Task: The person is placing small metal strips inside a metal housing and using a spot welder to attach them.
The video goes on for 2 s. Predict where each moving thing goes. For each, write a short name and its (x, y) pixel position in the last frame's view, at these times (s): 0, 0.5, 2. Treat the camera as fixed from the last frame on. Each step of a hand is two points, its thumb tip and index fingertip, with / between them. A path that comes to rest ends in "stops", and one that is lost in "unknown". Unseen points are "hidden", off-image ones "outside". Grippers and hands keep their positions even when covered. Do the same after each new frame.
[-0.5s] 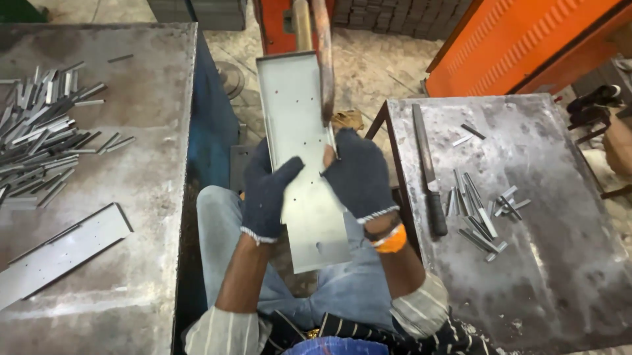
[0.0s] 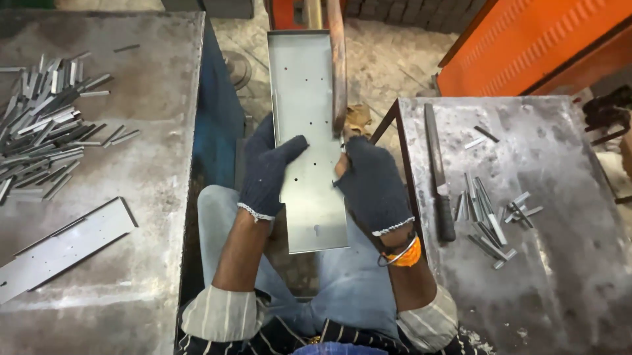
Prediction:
gray sheet-metal housing with holes: (308, 143) (305, 175) outside
left hand: (302, 144)/(299, 117) (300, 166)/(287, 134) outside
right hand: (339, 161)/(347, 160) (336, 196)/(340, 188) (172, 341)/(187, 323)

